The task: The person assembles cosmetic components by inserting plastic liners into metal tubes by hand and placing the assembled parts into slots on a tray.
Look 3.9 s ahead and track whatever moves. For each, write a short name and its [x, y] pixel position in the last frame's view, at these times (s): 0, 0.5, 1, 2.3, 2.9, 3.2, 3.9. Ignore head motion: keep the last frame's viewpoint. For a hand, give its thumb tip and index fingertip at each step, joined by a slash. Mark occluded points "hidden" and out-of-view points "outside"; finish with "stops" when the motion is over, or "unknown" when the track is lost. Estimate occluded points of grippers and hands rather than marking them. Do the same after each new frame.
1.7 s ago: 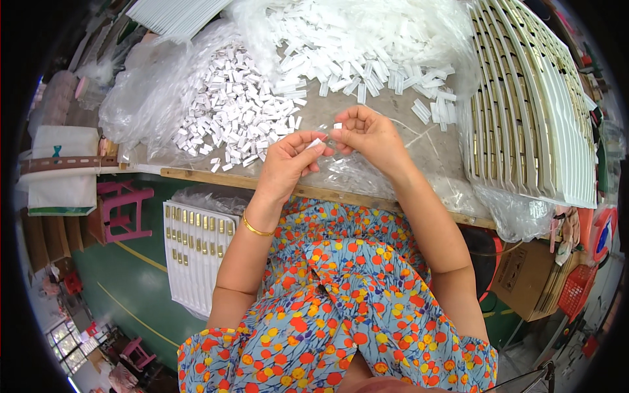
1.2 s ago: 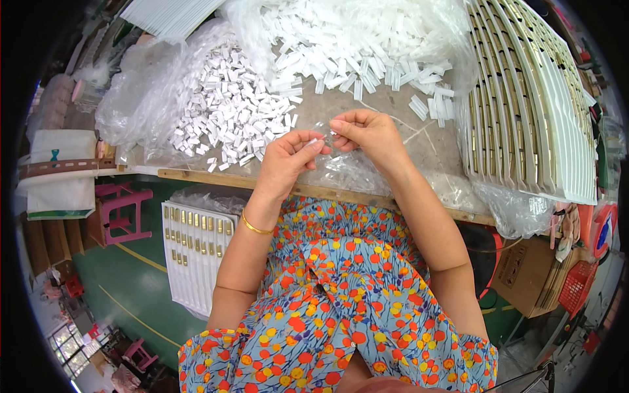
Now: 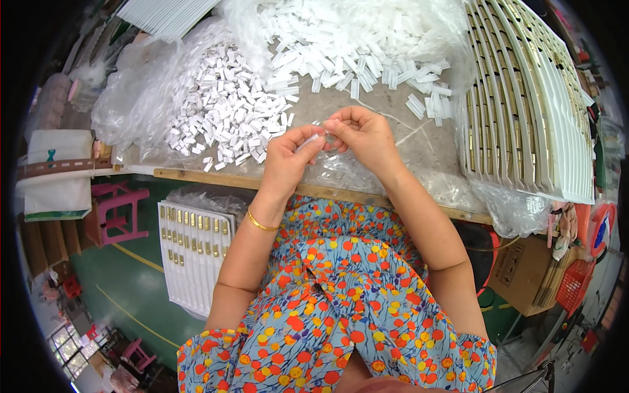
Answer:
translucent plastic liner: [308, 141] [336, 137] [337, 153] [352, 165] [351, 170] [354, 174] [363, 171]
small white plastic insert: [325, 129] [352, 129] [350, 146] [372, 164] [376, 171] [378, 175] [384, 173]
gold metal tube: hidden [604, 202] [583, 180] [392, 165] [393, 172] [392, 176] [398, 174]
left hand: [321, 138]/[325, 131] [340, 141]/[344, 136] [345, 153]/[345, 145] [367, 170]/[370, 162] [370, 177]/[369, 171] [373, 181]/[372, 173] [377, 179]/[380, 165]
right hand: [329, 123]/[330, 122] [383, 133]/[396, 100] [586, 185]/[587, 188] [394, 168]/[391, 158] [394, 177]/[391, 171] [396, 181]/[393, 174] [401, 177]/[398, 169]

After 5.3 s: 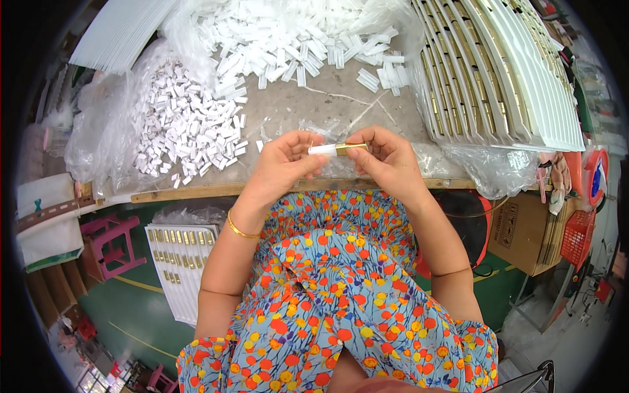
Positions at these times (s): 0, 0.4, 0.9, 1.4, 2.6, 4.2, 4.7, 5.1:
translucent plastic liner: [321, 150] [317, 144] [338, 153] [336, 156] hidden hidden hidden hidden
gold metal tube: [351, 148] [345, 158] [363, 167] [347, 175] hidden [179, 283] stops
left hand: [321, 151]/[324, 143] [301, 132]/[313, 137] [323, 142]/[332, 153] [321, 143]/[330, 154] [186, 322]/[188, 319] [322, 132]/[326, 122] [293, 78]/[305, 73] [304, 77]/[304, 76]
right hand: [351, 150]/[350, 143] [342, 154]/[336, 146] [335, 136]/[333, 140] [332, 137]/[329, 143] [335, 113]/[327, 110] [336, 120]/[334, 115] [359, 108]/[360, 98] [362, 116]/[361, 106]

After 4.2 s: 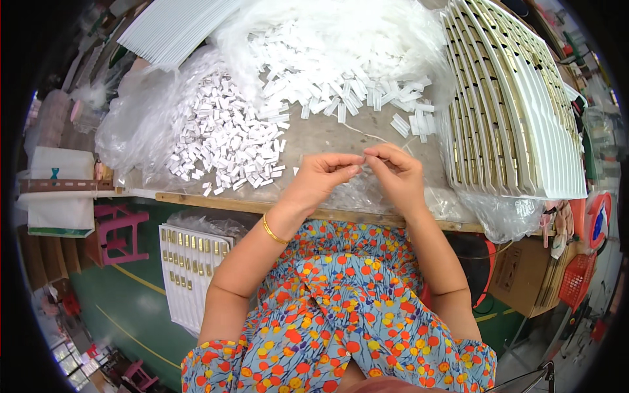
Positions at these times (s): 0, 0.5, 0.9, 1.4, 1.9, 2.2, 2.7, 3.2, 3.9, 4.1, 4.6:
translucent plastic liner: hidden hidden hidden [372, 142] [367, 140] [371, 143] [376, 140] [363, 141] [360, 150] [342, 145] [357, 149]
gold metal tube: hidden hidden hidden hidden hidden hidden hidden hidden [594, 171] [591, 156] [584, 129]
left hand: [357, 167]/[361, 159] [335, 113]/[347, 110] [345, 113]/[345, 112] [365, 140]/[374, 135] [365, 146]/[367, 133] [368, 151]/[370, 139] [373, 151]/[373, 137] [361, 137]/[363, 133] [359, 144]/[360, 138] [340, 140]/[343, 134] [352, 146]/[354, 140]
right hand: [371, 158]/[370, 154] [391, 151]/[393, 142] [393, 158]/[393, 149] [380, 148]/[380, 138] [380, 149]/[380, 141] [382, 146]/[382, 138] [384, 145]/[385, 135] [384, 157]/[385, 147] [402, 191]/[407, 184] [584, 148]/[584, 140] [585, 133]/[588, 132]

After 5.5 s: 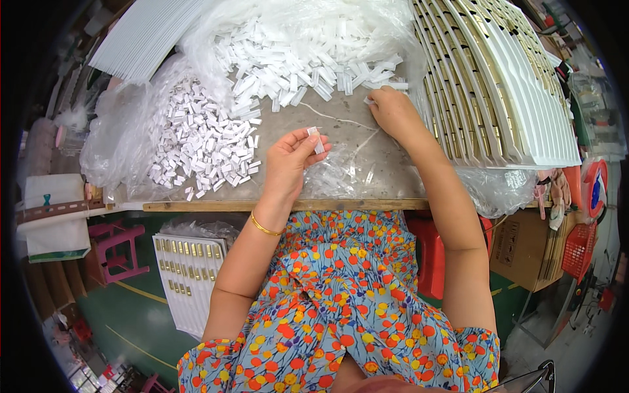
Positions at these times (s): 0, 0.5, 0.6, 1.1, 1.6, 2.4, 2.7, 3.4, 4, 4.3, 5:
translucent plastic liner half: [369, 100] [327, 125] [328, 128] [324, 140] [326, 142] [325, 142] [326, 144] [327, 144] [326, 146] [326, 146] [324, 151]
left hand: [313, 135]/[316, 131] [314, 130]/[321, 128] [316, 134]/[321, 131] [319, 141]/[318, 130] [318, 147]/[318, 133] stops
right hand: [370, 104]/[373, 100] [335, 140]/[336, 134] [337, 142]/[337, 136] [335, 151]/[333, 136] [336, 155]/[334, 140] [334, 156]/[332, 139] [338, 154]/[335, 139] [340, 159]/[334, 139] [341, 158]/[334, 140] [342, 159]/[333, 140] [329, 164]/[330, 159]

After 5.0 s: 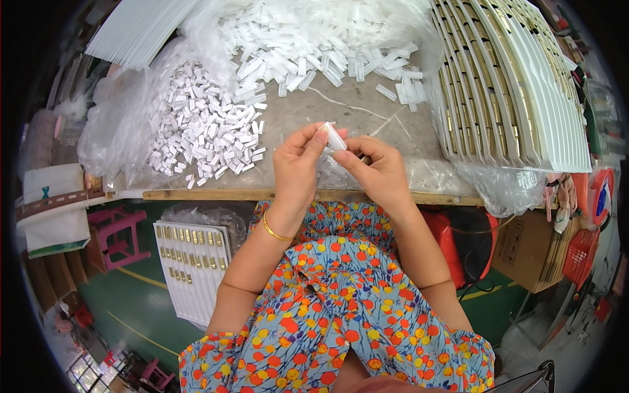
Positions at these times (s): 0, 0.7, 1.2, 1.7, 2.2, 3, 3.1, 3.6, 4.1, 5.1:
translucent plastic liner: [333, 138] [298, 184] [251, 165] [256, 153] [266, 154] [263, 155] [264, 156] [264, 159] [257, 159] [274, 158]
translucent plastic liner half: [335, 139] [299, 184] [251, 165] [257, 153] [267, 154] [264, 155] [265, 156] [264, 159] [258, 159] [274, 158]
gold metal tube: [361, 155] [330, 183] [320, 153] [310, 127] [321, 131] [319, 132] [320, 133] [321, 134] [327, 119] [321, 134]
small white plastic insert: hidden hidden hidden [282, 138] [291, 143] [290, 142] [290, 143] [291, 147] [287, 141] [302, 144]
left hand: [322, 133]/[329, 123] [302, 191]/[302, 180] [261, 163]/[262, 156] [266, 150]/[270, 146] [279, 150]/[280, 147] [279, 151]/[281, 147] [281, 150]/[282, 147] [282, 153]/[283, 151] [275, 151]/[276, 147] [293, 152]/[292, 148]
right hand: [340, 152]/[341, 147] [311, 188]/[315, 183] [272, 129]/[266, 122] [289, 138]/[283, 134] [297, 143]/[291, 138] [298, 142]/[294, 140] [299, 142]/[293, 138] [299, 144]/[293, 140] [319, 127]/[307, 107] [319, 139]/[310, 125]

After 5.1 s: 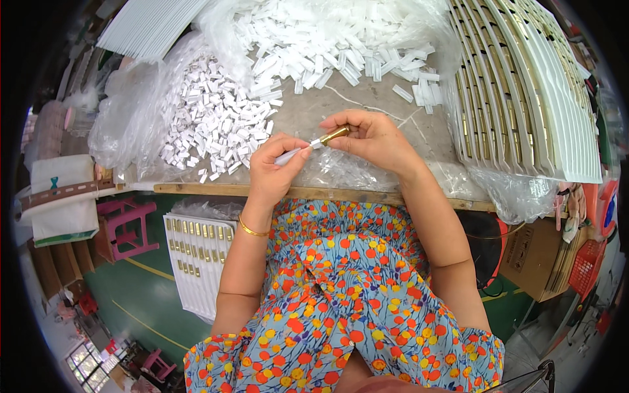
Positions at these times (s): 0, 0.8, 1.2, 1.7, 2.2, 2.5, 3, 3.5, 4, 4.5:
translucent plastic liner: [288, 156] [293, 149] [295, 147] [299, 152] [308, 159] [310, 150] [311, 154] stops
translucent plastic liner half: [288, 156] [293, 149] [295, 147] [299, 152] [308, 159] [310, 150] [311, 154] stops
gold metal tube: [335, 134] [340, 125] [343, 124] [345, 130] [344, 143] [343, 131] [337, 141] [335, 144] stops
small white plastic insert: [316, 143] [321, 132] [324, 131] [327, 138] [329, 151] [328, 139] hidden hidden hidden hidden
left hand: [307, 152]/[306, 147] [311, 141]/[311, 138] [313, 140]/[313, 136] [315, 147]/[315, 142] [324, 156]/[324, 151] [328, 150]/[325, 141] [329, 156]/[324, 143] stops
right hand: [334, 139]/[325, 125] [339, 129]/[335, 119] [345, 126]/[342, 116] [346, 134]/[344, 123] [348, 146]/[345, 137] [347, 134]/[343, 123] [339, 144]/[336, 136] [337, 149]/[334, 142] stops

